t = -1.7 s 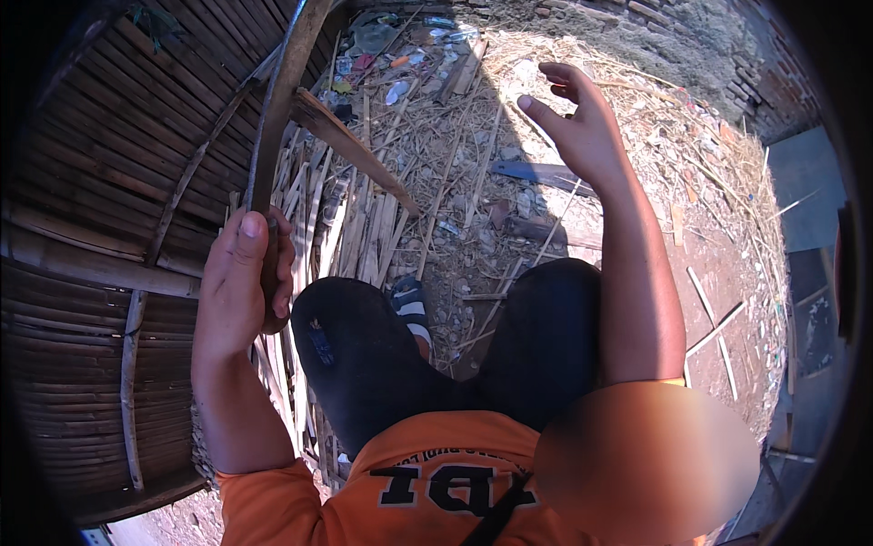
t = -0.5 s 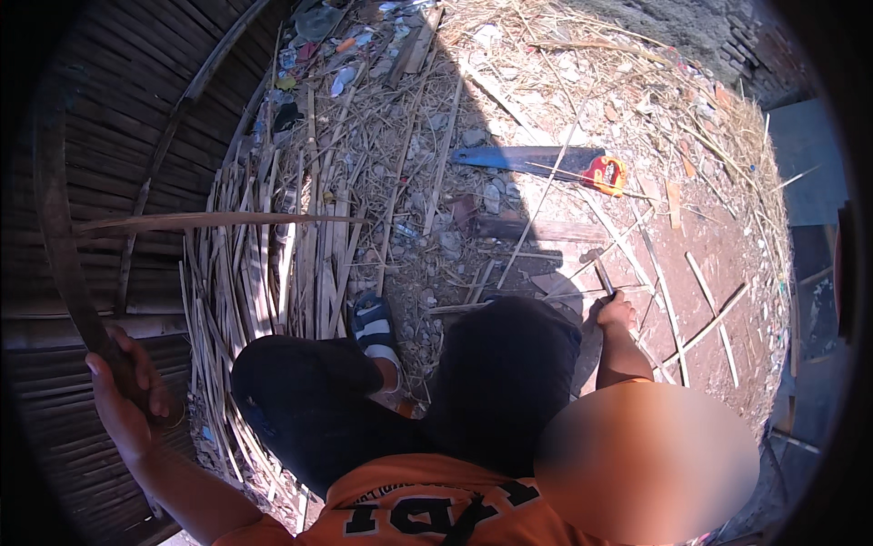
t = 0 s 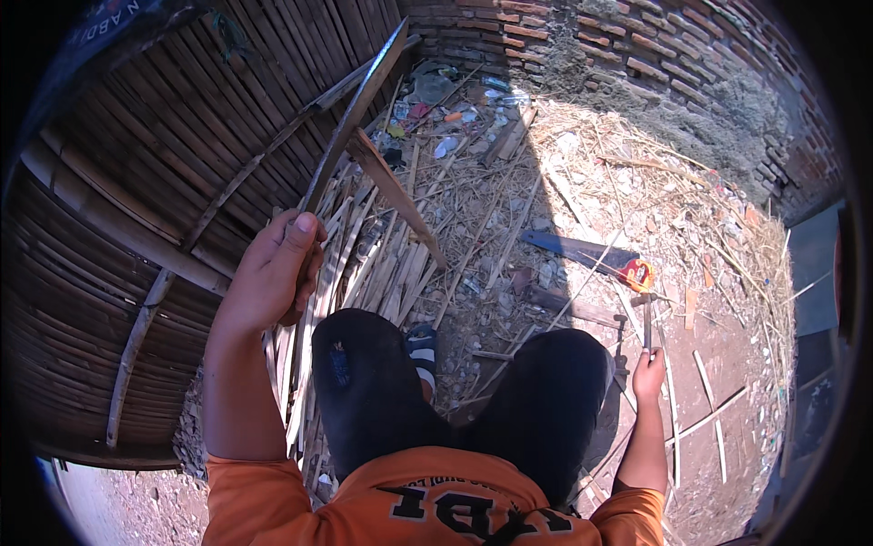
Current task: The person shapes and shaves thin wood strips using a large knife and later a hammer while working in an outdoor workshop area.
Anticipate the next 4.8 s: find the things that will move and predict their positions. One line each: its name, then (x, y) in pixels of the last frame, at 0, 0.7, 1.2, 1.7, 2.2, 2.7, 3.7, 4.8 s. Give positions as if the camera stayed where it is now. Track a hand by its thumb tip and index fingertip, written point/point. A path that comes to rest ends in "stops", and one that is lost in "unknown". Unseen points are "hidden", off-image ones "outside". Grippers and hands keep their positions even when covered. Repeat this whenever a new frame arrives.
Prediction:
large knife with wooden handle: (334, 150) (390, 161) (410, 166) (406, 172) (423, 177) (397, 188) (400, 199) (388, 196)
long wood strip: (398, 198) (405, 243) (417, 250) (415, 249) (421, 249) (411, 237) (414, 235) (407, 226)
dark-handled hammer: (648, 325) (561, 73) (560, 105) (530, 108) (541, 103) (526, 124) (477, 161) (474, 165)
left hand: (303, 210)/(317, 243) (359, 236)/(361, 268) (373, 237)/(378, 273) (375, 242)/(383, 276) (391, 248)/(398, 279) (404, 278)/(382, 275) (405, 289)/(389, 275) (392, 278)/(378, 277)
right hand: (644, 350)/(650, 349) (613, 182)/(620, 137) (586, 209)/(597, 169) (579, 201)/(587, 164) (573, 214)/(579, 178) (557, 220)/(566, 184) (517, 237)/(528, 200) (504, 227)/(517, 194)

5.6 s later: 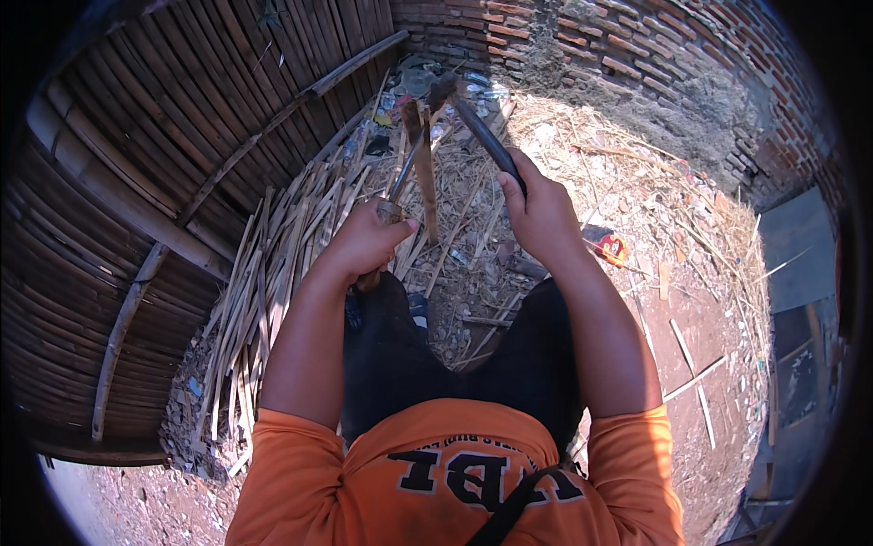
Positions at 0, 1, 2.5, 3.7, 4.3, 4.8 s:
large knife with wooden handle: (411, 158) (420, 171) (432, 146) (428, 158) (432, 167) (420, 167)
long wood strip: (426, 177) (429, 179) (439, 150) (440, 150) (443, 148) (426, 147)
dark-handled hammer: (480, 132) (511, 113) (564, 108) (567, 123) (552, 135) (546, 124)
left hand: (416, 225)/(401, 223) (418, 238)/(401, 238) (387, 181)/(369, 173) (393, 195)/(375, 188) (398, 200)/(380, 194) (392, 203)/(375, 198)
right hand: (507, 170)/(514, 149) (523, 166)/(528, 149) (536, 169)/(541, 157) (519, 179)/(522, 171) (507, 189)/(511, 180) (514, 180)/(517, 172)

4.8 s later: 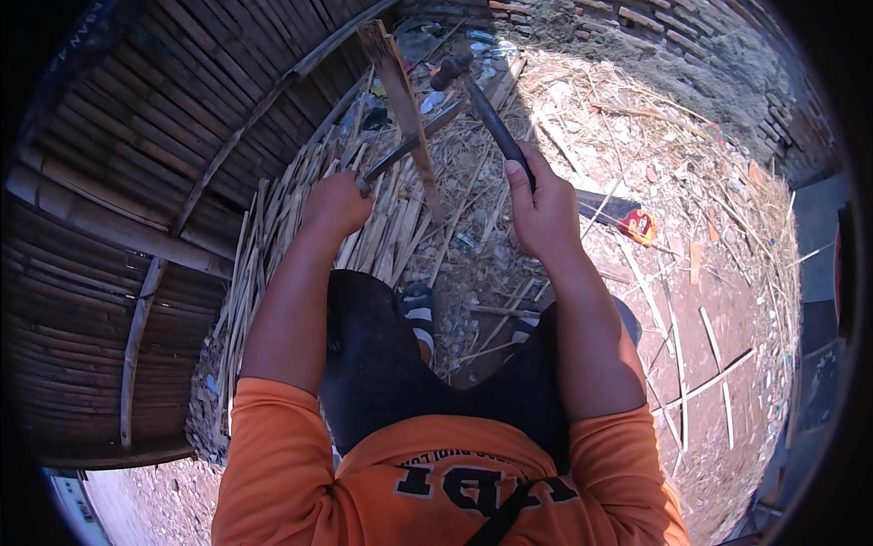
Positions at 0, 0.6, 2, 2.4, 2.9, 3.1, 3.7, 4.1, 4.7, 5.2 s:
large knife with wooden handle: (402, 150) (409, 159) (433, 189) (425, 179) (455, 191) (455, 184) (439, 190) (444, 188) (470, 170) (428, 127)
long wood strip: (408, 126) (412, 126) (341, 156) (330, 168) (366, 160) (367, 158) (370, 149) (377, 141) (349, 161) (370, 161)
dark-handled hammer: (490, 119) (481, 142) (548, 133) (583, 214) stops
left hand: (371, 196)/(353, 191) (376, 209)/(361, 201) (398, 219)/(385, 197) (400, 216)/(382, 207) (414, 210)/(410, 204) (417, 212)/(411, 203) (419, 208)/(417, 199) (422, 211)/(421, 201) (419, 224)/(406, 205) (420, 237)/(410, 223)
right hand: (509, 165)/(516, 153) (501, 178)/(509, 166) (537, 158)/(544, 160) (468, 213)/(478, 223) (419, 201)/(411, 217) (419, 206)/(416, 217) (420, 205)/(448, 209) (422, 201)/(454, 203) (445, 198)/(452, 202) (396, 186)/(422, 172)

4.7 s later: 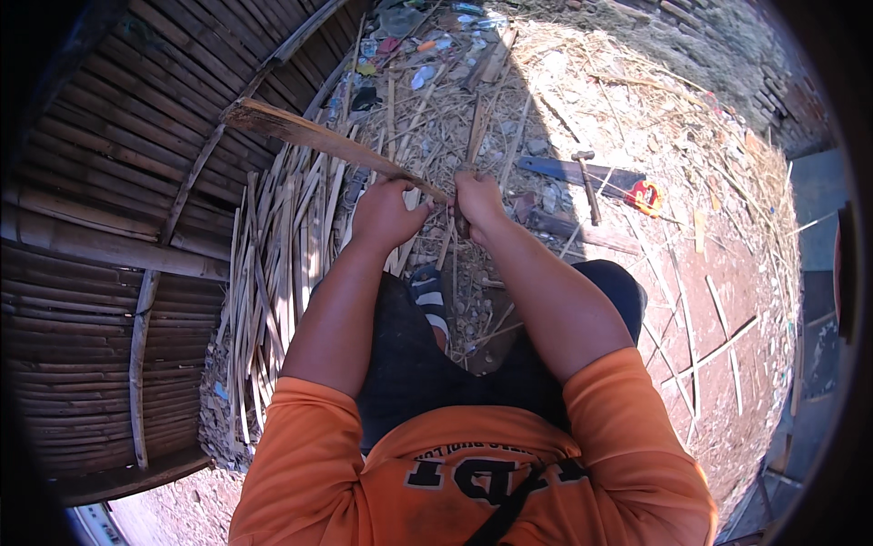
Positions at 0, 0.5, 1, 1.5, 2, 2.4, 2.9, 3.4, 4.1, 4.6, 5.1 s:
large knife with wooden handle: (473, 147) (431, 104) (460, 94) (463, 97) (459, 112) (436, 109) (456, 111) (422, 180) (420, 188) (433, 208) (407, 165)
long wood strip: (344, 147) (368, 146) (425, 135) (432, 137) (430, 156) (415, 172) (377, 162) (354, 148) (334, 153) (337, 145) (311, 156)
left hand: (425, 208)/(408, 190) (430, 223)/(416, 209) outside (403, 545)/(372, 529) unknown
right hand: (449, 179)/(456, 182) (401, 171)/(426, 153) (430, 165)/(455, 147) (436, 171)/(468, 141) (434, 183)/(457, 165) (425, 193)/(446, 174) (458, 177)/(484, 160) (441, 226)/(457, 217) (442, 243)/(456, 230) (446, 251)/(461, 239) (425, 234)/(438, 221)

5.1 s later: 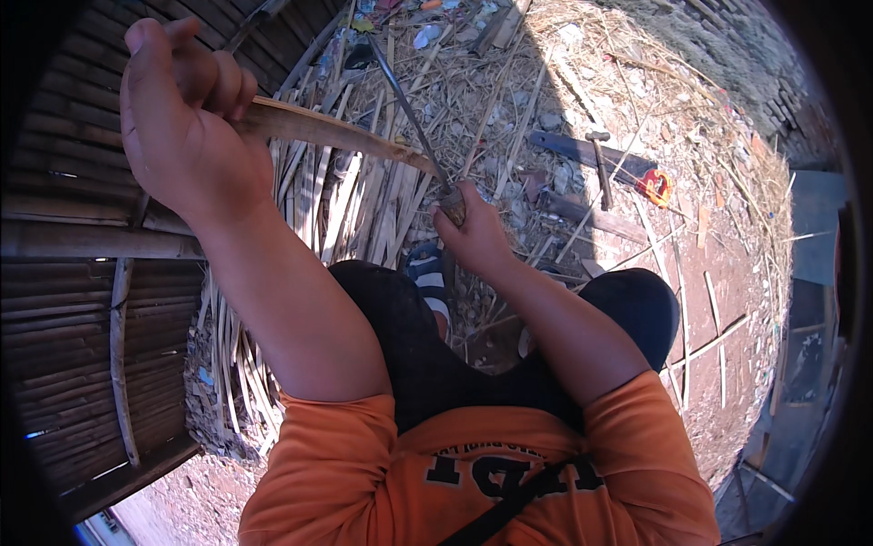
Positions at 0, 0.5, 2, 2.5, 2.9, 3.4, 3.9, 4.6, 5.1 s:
large knife with wooden handle: (420, 136) (417, 118) (464, 201) (425, 138) (461, 199) (462, 207) (424, 155) (437, 138) (391, 125)
long wood strip: (321, 131) (307, 137) (317, 138) (308, 148) (302, 149) (309, 152) (302, 156) (296, 160) (284, 161)
left hand: (142, 42)/(196, 23) (125, 69)/(166, 55) (125, 70)/(166, 56) (118, 98)/(143, 90) (121, 102)/(136, 101) (118, 106)/(130, 107) (115, 119)/(131, 122) (111, 133)/(127, 130) (110, 126)/(127, 128)
right hand: (438, 218)/(451, 202) (426, 196)/(444, 183) (472, 244)/(480, 237) (435, 201)/(445, 193) (470, 242)/(481, 235) (464, 239)/(478, 233) (444, 217)/(453, 203) (445, 202)/(455, 192) (410, 198)/(419, 181)

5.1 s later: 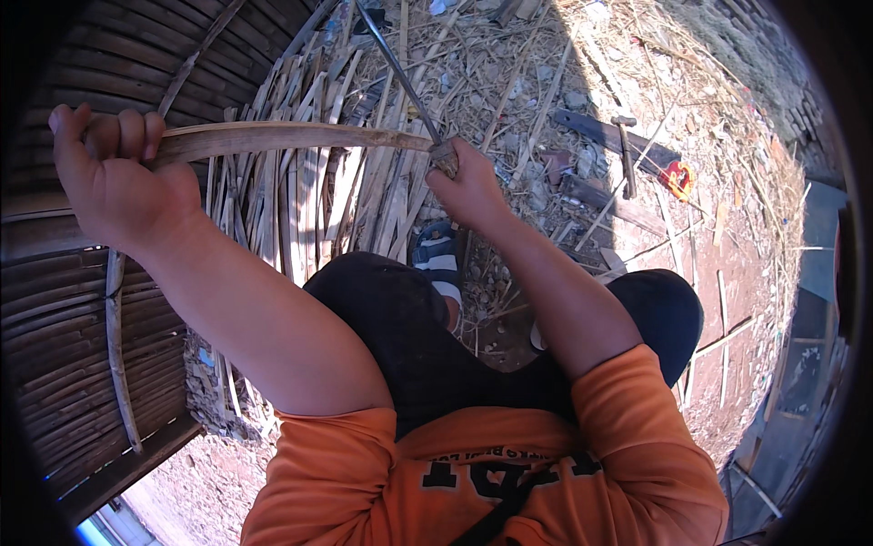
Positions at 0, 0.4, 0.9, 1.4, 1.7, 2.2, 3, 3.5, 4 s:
large knife with wooden handle: (412, 93) (389, 143) (474, 163) (419, 153) (390, 114) (432, 138) (415, 140) (424, 183) (458, 183)
long wood strip: (286, 135) (297, 138) (300, 129) (305, 127) (301, 129) (314, 122) (259, 198) (297, 214) (288, 228)
left hand: (69, 114)/(92, 111) (65, 127)/(95, 115) (47, 123)/(97, 69) (81, 76)/(105, 70) (71, 93)/(99, 86) (70, 76)/(98, 63) unknown
right hand: (431, 176)/(440, 157) (430, 203)/(437, 187) (481, 208)/(496, 199) (438, 215)/(447, 199) (422, 195)/(430, 175) (448, 208)/(462, 190) (452, 206)/(462, 188) (458, 232)/(468, 218) (482, 234)/(493, 224)

